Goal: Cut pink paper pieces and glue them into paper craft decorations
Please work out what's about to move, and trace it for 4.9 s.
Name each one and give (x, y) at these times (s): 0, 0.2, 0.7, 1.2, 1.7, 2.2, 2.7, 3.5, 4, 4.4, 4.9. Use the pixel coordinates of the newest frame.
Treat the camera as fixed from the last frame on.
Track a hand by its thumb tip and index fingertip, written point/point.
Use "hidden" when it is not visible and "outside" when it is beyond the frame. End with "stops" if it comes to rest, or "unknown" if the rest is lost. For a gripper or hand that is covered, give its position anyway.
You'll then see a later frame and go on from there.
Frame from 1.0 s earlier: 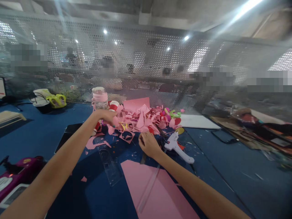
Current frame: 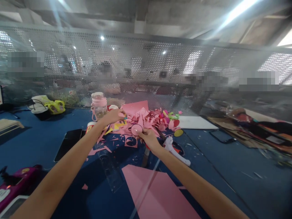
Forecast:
white hot glue gun: (170, 145) (170, 145) (170, 145) (170, 145) (170, 145) (170, 145) (170, 145) (167, 148) (168, 146) (165, 144) (146, 146)
red-handled knife: (146, 153) (146, 153) (146, 153) (146, 153) (146, 153) (146, 153) (146, 153) (146, 153) (146, 153) (146, 153) (147, 144)
left hand: (126, 119)/(126, 116) (129, 119)/(128, 116) (138, 127)/(137, 124) (135, 130)/(135, 128) (135, 130)/(135, 128) (135, 131)/(136, 129) (135, 132)/(136, 130) (138, 130)/(135, 127) (138, 130)/(136, 125) (138, 130)/(138, 127) (139, 136)/(139, 128)
right hand: (136, 129)/(137, 136) (136, 130)/(139, 137) (145, 132)/(145, 131) unknown

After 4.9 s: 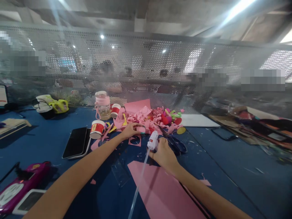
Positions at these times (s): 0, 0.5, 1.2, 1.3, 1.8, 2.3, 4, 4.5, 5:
white hot glue gun: (153, 141) (161, 140) (173, 132) (173, 130) (165, 137) (161, 137) (169, 137) (169, 138) (168, 138)
pink paper circle: (141, 130) (141, 129) (141, 128) (141, 128) (143, 131) (143, 133) (144, 135) stops
red-handled knife: (151, 140) (151, 136) (171, 149) (171, 149) hidden hidden hidden hidden hidden
bunch of curled pink paper strips: hidden hidden hidden hidden hidden hidden (129, 109) (124, 82) (107, 71)
left hand: (142, 133)/(142, 126) (142, 133)/(142, 125) (143, 133)/(143, 125) (143, 133)/(143, 125) (143, 137)/(144, 127) (143, 138)/(146, 129) (135, 109)/(131, 103) (126, 94)/(105, 80) (124, 88)/(107, 66)
right hand: (149, 149)/(156, 142) (159, 147)/(164, 141) (171, 138)/(175, 133) (171, 137)/(174, 131) (161, 140)/(157, 143) (156, 140)/(154, 141) (163, 138)/(160, 141) unknown

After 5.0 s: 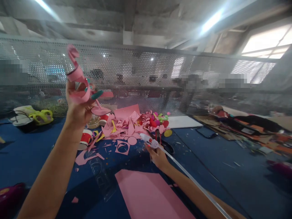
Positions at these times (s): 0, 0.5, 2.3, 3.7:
bunch of curled pink paper strips: (80, 82) (143, 125) (135, 124) hidden
left hand: (100, 97)/(81, 77) (138, 126)/(141, 114) (127, 124)/(137, 124) (127, 122)/(132, 119)

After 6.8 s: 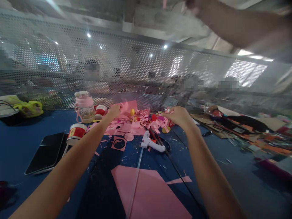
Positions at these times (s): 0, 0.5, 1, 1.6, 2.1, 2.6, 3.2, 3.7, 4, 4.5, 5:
pink paper circle: (129, 137) (129, 137) (129, 137) (129, 137) (130, 135) (120, 119) (114, 110) (128, 130) (132, 132) stops

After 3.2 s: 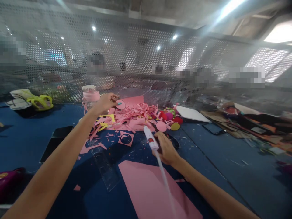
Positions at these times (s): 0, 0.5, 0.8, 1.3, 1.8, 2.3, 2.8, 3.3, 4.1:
white hot glue gun: (151, 139) (160, 137) stops
pink paper circle: (121, 105) (135, 126) (139, 129) (141, 130) stops
left hand: (119, 104)/(119, 99) (134, 126)/(138, 121) (136, 133)/(142, 124) (139, 134)/(142, 123) (139, 135)/(142, 125) stops
right hand: (152, 147)/(154, 141) (155, 141)/(152, 144) (152, 141)/(153, 141) (151, 142)/(151, 144) (150, 142)/(153, 146) stops

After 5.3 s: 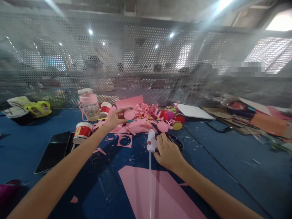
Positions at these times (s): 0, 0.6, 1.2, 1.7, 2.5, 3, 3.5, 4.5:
pink paper circle: (129, 115) (150, 135) (150, 140) (132, 143) (136, 146) (136, 145) (137, 144) (139, 144)
pointed pink paper piece: hidden hidden hidden hidden hidden (117, 102) (112, 99) hidden
left hand: (130, 122)/(130, 109) (146, 145)/(153, 127) (136, 140)/(147, 125) (118, 120)/(119, 113) (123, 124)/(125, 119) (112, 107)/(115, 104) (109, 105)/(110, 102) unknown
right hand: (158, 149)/(156, 142) (159, 137)/(154, 146) (154, 139)/(155, 152) (136, 138)/(140, 151) (140, 141)/(144, 155) (140, 141)/(144, 155) (141, 140)/(145, 154) (143, 140)/(146, 155)

